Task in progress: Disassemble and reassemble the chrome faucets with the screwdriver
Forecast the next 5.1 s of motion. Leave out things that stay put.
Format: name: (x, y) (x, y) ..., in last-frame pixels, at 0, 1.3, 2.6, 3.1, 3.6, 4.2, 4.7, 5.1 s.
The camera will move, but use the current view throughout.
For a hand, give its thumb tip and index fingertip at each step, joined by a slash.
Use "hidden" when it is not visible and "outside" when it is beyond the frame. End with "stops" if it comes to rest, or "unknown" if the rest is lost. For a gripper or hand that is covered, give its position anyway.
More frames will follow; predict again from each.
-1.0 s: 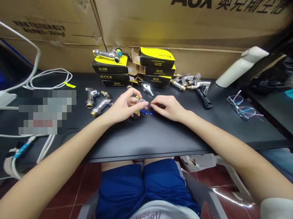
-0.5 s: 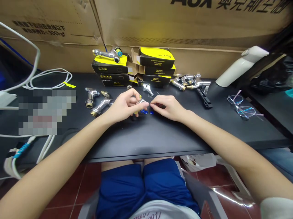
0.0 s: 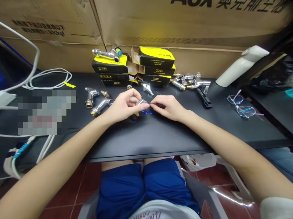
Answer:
chrome faucet lever handle: (142, 102) (151, 104) (155, 103) (151, 103) (152, 97) (153, 100) (151, 96) (151, 101)
long chrome faucet body with brass nozzle: (101, 106) (101, 106) (127, 96) (131, 107) (136, 106) (134, 104) (132, 101) (134, 105)
left hand: (149, 107)/(140, 102) (147, 100)/(146, 100) (147, 107)/(134, 98) (148, 106)/(144, 104) (151, 103)/(145, 109) (152, 108)/(149, 103) (148, 103)/(143, 109) (150, 109)/(146, 114)
right hand: (152, 107)/(151, 108) (150, 112)/(150, 101) (152, 112)/(153, 99) (151, 111)/(148, 100) (155, 104)/(147, 89) (157, 97)/(150, 93) (154, 105)/(154, 109) (156, 107)/(153, 97)

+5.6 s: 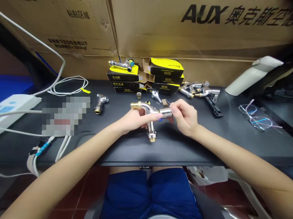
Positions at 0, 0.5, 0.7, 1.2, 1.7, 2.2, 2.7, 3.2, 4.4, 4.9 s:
chrome faucet lever handle: (166, 112) (163, 108) (164, 110) (162, 108) (163, 111) (159, 104) (158, 102) (162, 114) (167, 119) (168, 110)
long chrome faucet body with brass nozzle: (149, 113) (145, 107) (146, 109) (146, 106) (145, 112) (143, 106) (143, 107) (146, 112) (152, 116) (150, 112)
left hand: (163, 115)/(156, 120) (158, 107)/(154, 115) (159, 106)/(153, 118) (159, 105)/(148, 119) (159, 107)/(147, 121) (155, 98)/(146, 114) (153, 97)/(146, 115) (160, 107)/(148, 122) (164, 120)/(154, 134) (163, 115)/(156, 129)
right hand: (171, 110)/(171, 114) (168, 110)/(166, 115) (168, 109)/(173, 122) (166, 120)/(163, 121) (168, 114)/(163, 99) (164, 113)/(161, 111) (165, 113)/(160, 111) (167, 114)/(160, 107) (167, 115)/(165, 118) (164, 115)/(164, 95)

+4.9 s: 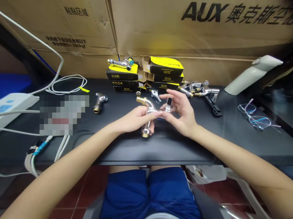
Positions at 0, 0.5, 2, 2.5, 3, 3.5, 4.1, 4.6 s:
chrome faucet lever handle: (167, 109) (160, 110) (157, 95) (164, 109) (197, 108) (213, 61) hidden hidden
long chrome faucet body with brass nozzle: (149, 111) (147, 106) (144, 101) (148, 109) (178, 95) (205, 75) (192, 87) (191, 88)
short chrome faucet body: (99, 102) (99, 102) (99, 102) (99, 102) (99, 102) (99, 102) (111, 92) (121, 85)
left hand: (162, 114)/(155, 128) (156, 100)/(153, 96) (153, 105)/(151, 98) (158, 118)/(156, 108) (153, 104)/(154, 92) (130, 101)/(122, 91) (119, 100)/(115, 94) (129, 94)/(130, 87)
right hand: (163, 114)/(164, 94) (158, 116)/(157, 107) (162, 112)/(162, 105) (152, 128)/(152, 123) (165, 111)/(170, 104) (199, 79)/(203, 76) (192, 89)/(193, 87) (197, 81)/(197, 76)

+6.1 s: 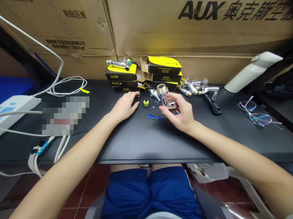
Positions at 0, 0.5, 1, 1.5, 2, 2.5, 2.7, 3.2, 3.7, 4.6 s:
short chrome faucet body: (165, 99) (163, 110) (143, 138) (139, 139) (146, 96) (151, 97) (153, 97) (158, 102) (157, 106) (156, 107)
small brass nozzle fitting: (138, 94) (135, 92) (141, 95) (138, 96) (139, 95) (142, 99) (143, 99) (143, 99) hidden hidden
left hand: (139, 103)/(140, 95) (137, 96)/(137, 96) (142, 96)/(140, 97) (139, 92)/(136, 93) (144, 99)/(142, 93) (147, 102)/(146, 96) (145, 100)/(147, 100) (145, 103)/(146, 97) (147, 97)/(149, 98) (147, 100)/(147, 97)
right hand: (161, 109)/(164, 95) (168, 107)/(162, 101) (137, 154)/(131, 137) (149, 135)/(137, 138) (156, 112)/(152, 98) (156, 102)/(154, 100) (157, 103)/(156, 104) (156, 103)/(155, 105) (154, 104)/(155, 104) (156, 106)/(154, 104)

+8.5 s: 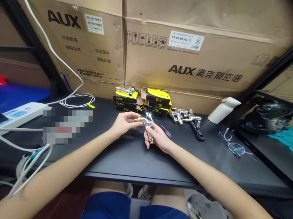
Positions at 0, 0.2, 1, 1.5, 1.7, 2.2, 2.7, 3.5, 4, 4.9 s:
short chrome faucet body: (148, 124) (148, 124) (148, 125) (149, 126) (149, 126) (148, 126) (147, 127) (139, 116) (132, 118) hidden
small brass nozzle fitting: (137, 120) (138, 121) (138, 121) (138, 121) (138, 121) hidden hidden (129, 109) hidden hidden
left hand: (144, 124)/(142, 118) (142, 119)/(143, 118) (143, 119)/(144, 122) (144, 126)/(142, 119) (144, 123)/(145, 121) (142, 121)/(142, 126) (143, 122)/(141, 127) (138, 112)/(138, 111) (132, 115)/(132, 110) (143, 125)/(145, 124)
right hand: (145, 127)/(144, 127) (145, 127)/(145, 127) (145, 128)/(144, 128) (145, 128)/(146, 129) (144, 129)/(146, 130) (145, 127)/(145, 129) (146, 127)/(145, 130) (144, 128)/(140, 126) (153, 122)/(154, 121) (147, 119)/(146, 115)

